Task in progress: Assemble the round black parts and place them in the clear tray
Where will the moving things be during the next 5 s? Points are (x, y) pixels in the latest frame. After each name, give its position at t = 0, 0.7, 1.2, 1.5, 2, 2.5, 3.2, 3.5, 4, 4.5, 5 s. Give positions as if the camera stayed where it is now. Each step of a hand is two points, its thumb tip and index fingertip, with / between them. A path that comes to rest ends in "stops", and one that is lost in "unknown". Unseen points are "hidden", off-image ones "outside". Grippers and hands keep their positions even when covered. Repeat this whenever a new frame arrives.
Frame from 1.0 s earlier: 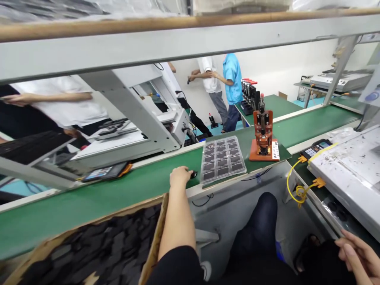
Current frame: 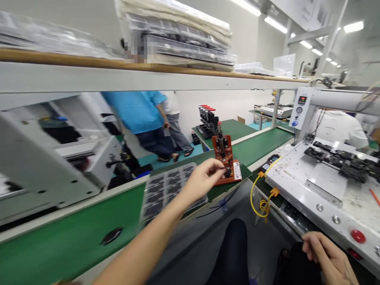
round black part: (227, 171) (331, 212) outside outside outside (372, 176) (363, 174) (363, 166) stops
round black part: (364, 171) (364, 171) (365, 171) (366, 171) (367, 171) (364, 166) (320, 183) (297, 196) (292, 221) (288, 228) (286, 227)
left hand: (222, 170)/(222, 169) (316, 211)/(321, 218) (360, 177)/(358, 169) (363, 183)/(357, 174) (369, 178)/(366, 172) (367, 175)/(368, 166) (318, 190)/(322, 180) (297, 203)/(300, 194) (290, 231)/(295, 223) (286, 238)/(294, 229) (284, 237)/(290, 230)
right hand: (309, 234)/(301, 242) (315, 219)/(316, 204) outside outside outside (361, 180)/(365, 178) (359, 176)/(359, 177) outside (329, 242)/(325, 241) (296, 223)/(292, 218) (295, 236)/(289, 236)

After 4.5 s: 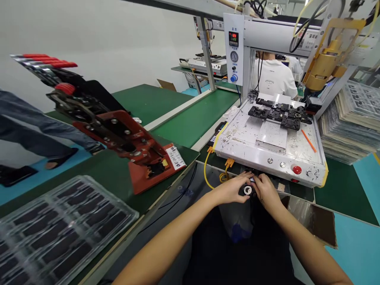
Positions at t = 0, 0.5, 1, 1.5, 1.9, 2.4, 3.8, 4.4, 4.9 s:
round black part: (246, 190) (245, 190) (252, 182) (260, 191) (262, 193) (264, 196) (266, 199) (263, 198) (261, 194)
thin black round cover: hidden hidden (279, 188) (273, 193) (276, 196) (272, 199) (266, 201) (262, 199) (261, 194)
left hand: (246, 198)/(252, 188) (245, 199)/(249, 190) (253, 188)/(254, 181) (262, 198)/(259, 186) (259, 193)/(262, 186) (260, 196)/(265, 188) (266, 201)/(270, 191) (263, 206)/(265, 183) (263, 200)/(263, 197)
right hand: (253, 182)/(249, 179) (253, 192)/(249, 194) (279, 189)/(277, 187) (275, 190)/(275, 193) (280, 194)/(281, 201) (276, 195)/(279, 205) (271, 198)/(274, 206) (266, 202)/(260, 199) (265, 196)/(263, 194)

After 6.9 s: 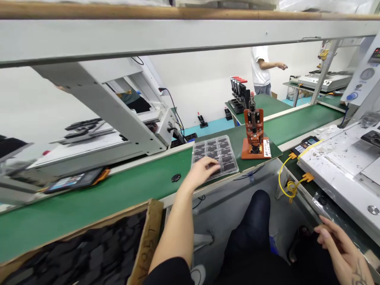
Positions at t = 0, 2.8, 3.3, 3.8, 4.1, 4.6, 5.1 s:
round black part: hidden (228, 168) (227, 168) (250, 163) (355, 215) outside hidden
left hand: (217, 166)/(216, 165) (216, 151)/(215, 148) (229, 169)/(224, 172) (252, 164)/(250, 165) (329, 210)/(341, 217) (372, 217)/outside outside

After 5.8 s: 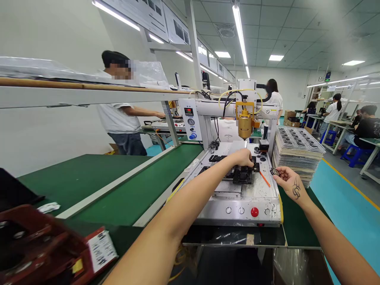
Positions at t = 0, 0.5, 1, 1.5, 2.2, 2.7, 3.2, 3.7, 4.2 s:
round black part: (253, 161) (235, 158) (216, 185) (231, 250) (229, 258) (239, 264) (239, 263) (239, 254) (241, 245)
round black part: (275, 172) (252, 164) (249, 162) (243, 161) stops
thin black round cover: hidden hidden hidden hidden hidden (248, 242) (254, 247) (260, 253) (257, 236)
left hand: (256, 162)/(253, 160) (237, 164)/(238, 157) (218, 193)/(221, 181) (231, 263)/(235, 242) (231, 268)/(235, 252) (241, 277)/(245, 259) (241, 276)/(245, 259) (242, 264)/(244, 251) (244, 253)/(245, 239)
right hand: (273, 174)/(274, 171) (250, 168)/(252, 165) (249, 166)/(251, 167) (273, 197)/(278, 198) (255, 242)/(247, 239) (255, 242)/(249, 240) (250, 249)/(245, 239) (260, 268)/(255, 270) (261, 243)/(260, 235)

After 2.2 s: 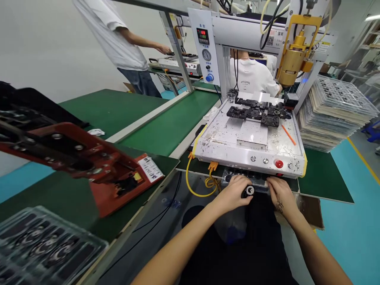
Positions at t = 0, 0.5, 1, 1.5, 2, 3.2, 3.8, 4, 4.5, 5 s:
round black part: (249, 191) (256, 196) (256, 195) (257, 190) (260, 185) (256, 195) (257, 197) (257, 197) (258, 195) (255, 193)
thin black round cover: hidden (265, 184) (269, 188) (273, 192) (275, 181) (267, 196) (257, 197) (257, 197) (258, 195) (255, 193)
left hand: (249, 197)/(253, 188) (257, 203)/(261, 194) (256, 202)/(261, 194) (257, 196)/(260, 188) (261, 190)/(262, 181) (253, 194)/(257, 187) (256, 196)/(259, 187) (256, 196)/(260, 187) (260, 202)/(260, 190) (255, 200)/(253, 180)
right hand: (271, 185)/(264, 181) (271, 185)/(265, 182) (265, 189)/(260, 181) (272, 201)/(268, 201) (279, 187)/(277, 181) (269, 192)/(273, 202) (261, 195)/(265, 202) (262, 195)/(266, 202) (261, 196)/(266, 203) (257, 196)/(258, 196)

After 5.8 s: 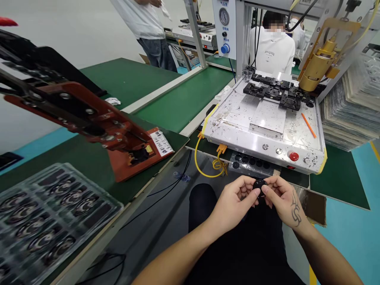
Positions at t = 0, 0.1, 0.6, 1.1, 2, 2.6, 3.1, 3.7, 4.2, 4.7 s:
round black part: (259, 185) (259, 185) (260, 187) (248, 188) (184, 182) (162, 211) hidden hidden hidden hidden
round black part: hidden hidden hidden (55, 252) (55, 252) (55, 252) (55, 252) (55, 251) (173, 185) (248, 164)
thin black round cover: (259, 184) (259, 184) (260, 186) (248, 188) (184, 182) (162, 211) hidden hidden hidden hidden
left hand: (263, 189)/(259, 188) (262, 190)/(260, 189) (261, 192)/(258, 192) (248, 190)/(249, 191) outside (185, 200)/(187, 198) outside (65, 248)/(45, 267) (155, 190)/(164, 192) (243, 174)/(251, 172)
right hand: (262, 185)/(262, 186) (263, 186)/(263, 187) (262, 187)/(264, 190) (252, 197)/(245, 182) (200, 180)/(196, 167) (190, 202)/(170, 195) (228, 196)/(227, 177) (231, 195)/(227, 181) (216, 187)/(214, 183) (242, 177)/(243, 162)

